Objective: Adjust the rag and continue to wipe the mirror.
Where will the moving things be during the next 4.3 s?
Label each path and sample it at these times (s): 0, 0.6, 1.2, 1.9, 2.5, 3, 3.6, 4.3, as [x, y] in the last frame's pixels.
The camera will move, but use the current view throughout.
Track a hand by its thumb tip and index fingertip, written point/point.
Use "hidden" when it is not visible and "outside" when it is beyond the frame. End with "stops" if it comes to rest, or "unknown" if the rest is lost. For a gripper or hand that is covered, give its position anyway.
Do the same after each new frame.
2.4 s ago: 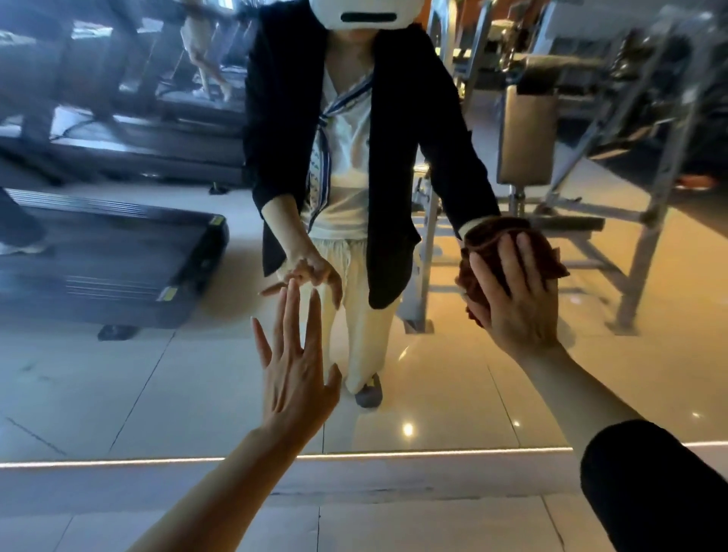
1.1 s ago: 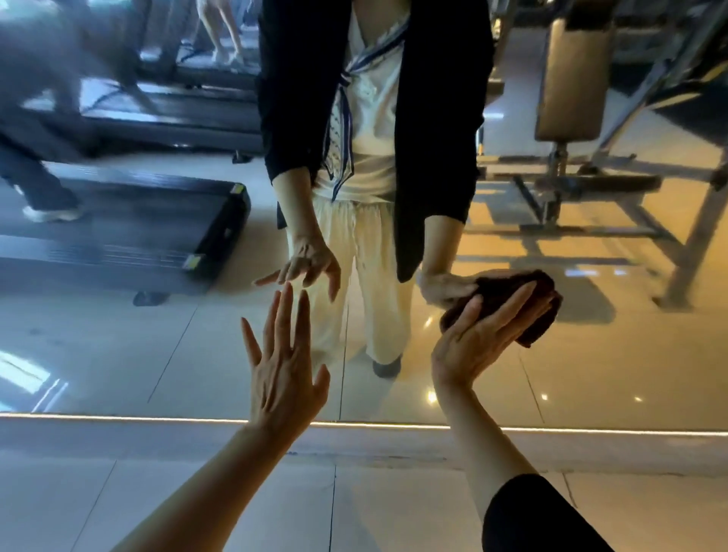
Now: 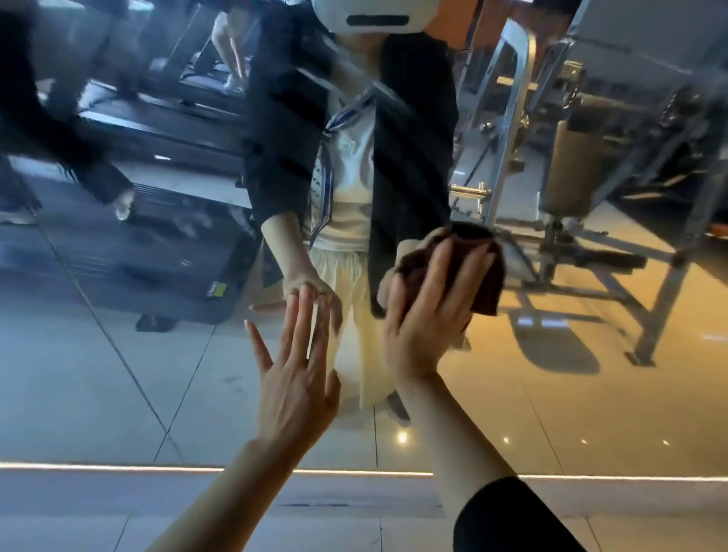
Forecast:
dark red rag: [453, 273] [403, 233] [389, 215] [433, 144] [446, 39] [390, 123] [488, 76] outside
left hand: [332, 369]/[320, 292] [346, 377]/[324, 288] [316, 266]/[299, 174] [315, 284]/[290, 182] [302, 261]/[258, 150] [287, 278]/[263, 175] [276, 269]/[259, 164] [430, 113]/outside
right hand: [407, 271]/[451, 244] [359, 267]/[366, 217] [356, 257]/[351, 201] [380, 185]/[399, 110] [380, 59]/outside [350, 130]/[356, 55] [442, 90]/[469, 5] [505, 28]/outside

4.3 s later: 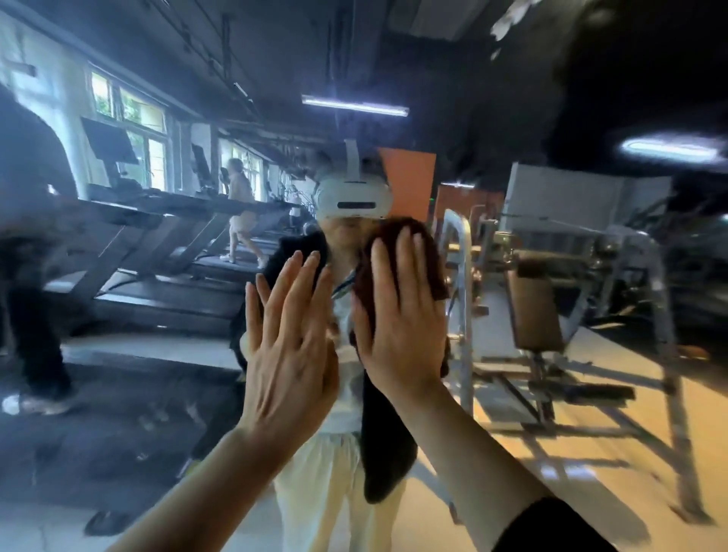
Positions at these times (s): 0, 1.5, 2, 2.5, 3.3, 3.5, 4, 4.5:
dark red rag: [402, 267] [612, 83] [482, 62] outside [113, 22] [258, 34] [501, 197] [315, 177]
left hand: [326, 332]/[320, 268] [329, 123]/[309, 41] [315, 86]/[290, 8] [257, 76]/outside [131, 185]/[78, 124] [222, 207]/[164, 133] [318, 261]/[273, 186] [297, 288]/[232, 230]
right hand: [361, 284]/[389, 237] [576, 52]/[624, 29] [448, 63]/[467, 12] outside [70, 64]/[85, 7] [216, 68]/[236, 9] [465, 204]/[501, 165] [281, 216]/[294, 159]

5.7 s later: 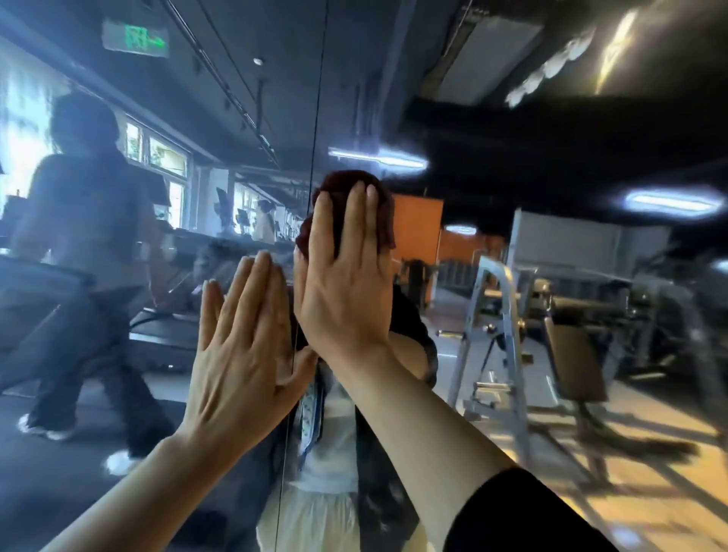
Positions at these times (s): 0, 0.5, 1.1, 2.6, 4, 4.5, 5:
dark red rag: [348, 216] [457, 310] [462, 299] outside [530, 440] outside outside
left hand: [315, 341]/[269, 265] [308, 420]/[293, 334] [319, 437]/[298, 338] outside/[260, 546] outside/[400, 525] outside outside
right hand: [301, 243]/[331, 196] [423, 300]/[466, 271] [428, 302]/[459, 265] outside [508, 463]/[511, 423] outside outside

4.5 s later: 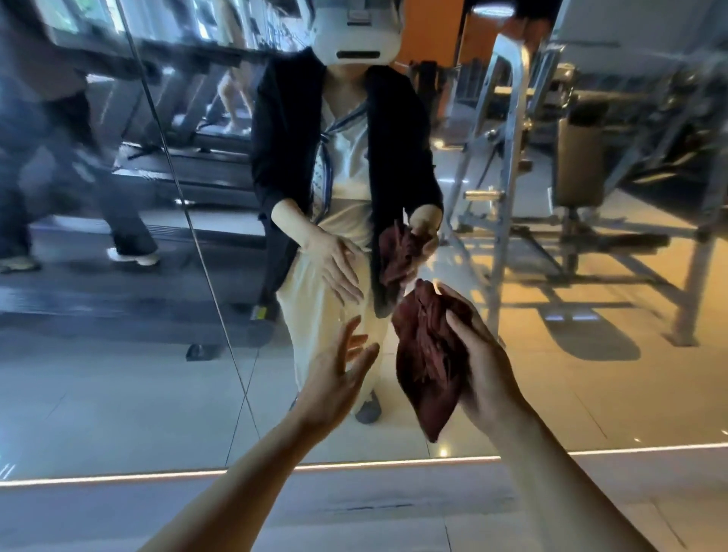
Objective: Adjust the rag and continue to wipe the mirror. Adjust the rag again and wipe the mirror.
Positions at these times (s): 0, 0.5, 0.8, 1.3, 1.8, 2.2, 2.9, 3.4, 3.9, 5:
dark red rag: [430, 353] [404, 381] [394, 367] [445, 178] [402, 192] [324, 288] [420, 292] [382, 295] [326, 166] outside
left hand: [380, 344]/[363, 311] [387, 352]/[391, 338] [380, 335]/[385, 332] [324, 318]/[312, 277] [304, 338]/[291, 279] [274, 353]/[246, 301] [372, 341]/[356, 278] [336, 322]/[321, 245] [246, 194]/[226, 107] outside
right hand: [439, 314]/[430, 294] [408, 350]/[413, 343] [385, 362]/[400, 319] [449, 223]/[456, 175] [394, 225]/[391, 180] [335, 311]/[312, 291] [438, 316]/[413, 291] [389, 315]/[361, 296] [331, 200]/[310, 153] outside

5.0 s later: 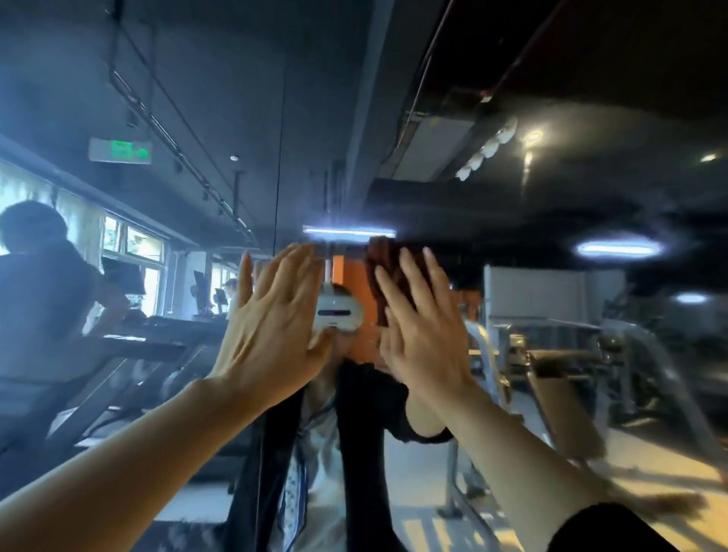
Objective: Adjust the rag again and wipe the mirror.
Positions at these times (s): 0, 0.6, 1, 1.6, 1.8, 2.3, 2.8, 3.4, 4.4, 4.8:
dark red rag: [396, 279] [462, 161] [271, 143] [253, 195] [252, 200] [268, 145] [268, 107] [178, 44] outside [35, 187]
left hand: [335, 324]/[322, 257] [310, 279]/[314, 223] [238, 291]/[214, 226] [160, 258]/[148, 203] [131, 255]/[130, 209] [135, 260]/[134, 215] [75, 185]/[68, 143] outside outside [15, 301]/outside
right hand: [394, 311]/[387, 270] [446, 180]/[456, 153] [261, 184]/[261, 139] [249, 243]/[247, 192] [260, 240]/[247, 194] [260, 169]/[263, 133] [243, 125]/[268, 120] [149, 54]/[182, 35] outside [27, 227]/[31, 184]

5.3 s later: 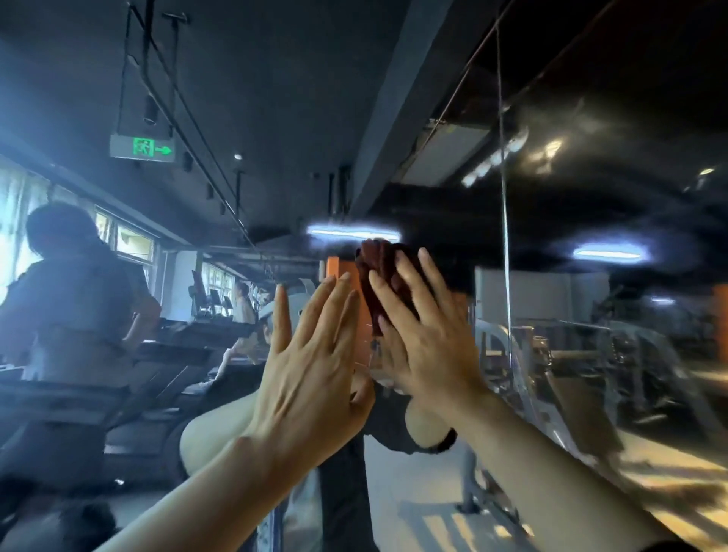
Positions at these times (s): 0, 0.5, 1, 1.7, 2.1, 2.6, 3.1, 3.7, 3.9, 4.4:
dark red rag: [390, 282] [448, 325] [461, 336] [404, 539] [491, 462] [475, 441] [395, 446] [297, 482] [369, 354] [310, 346]
left hand: [359, 374]/[351, 291] [363, 447]/[353, 351] [330, 505]/[318, 393] outside/[341, 448] outside/[390, 493] outside/[393, 525] outside/[287, 533] [251, 522]/[227, 441] [215, 483]/[199, 399] [181, 317]/[169, 257]
right hand: [383, 312]/[378, 270] [442, 349]/[440, 306] [449, 362]/[452, 324] outside/[382, 545] [475, 498]/[476, 444] [452, 475]/[462, 427] [380, 482]/[380, 441] [297, 527]/[276, 487] [360, 376]/[357, 337] [318, 370]/[304, 330]

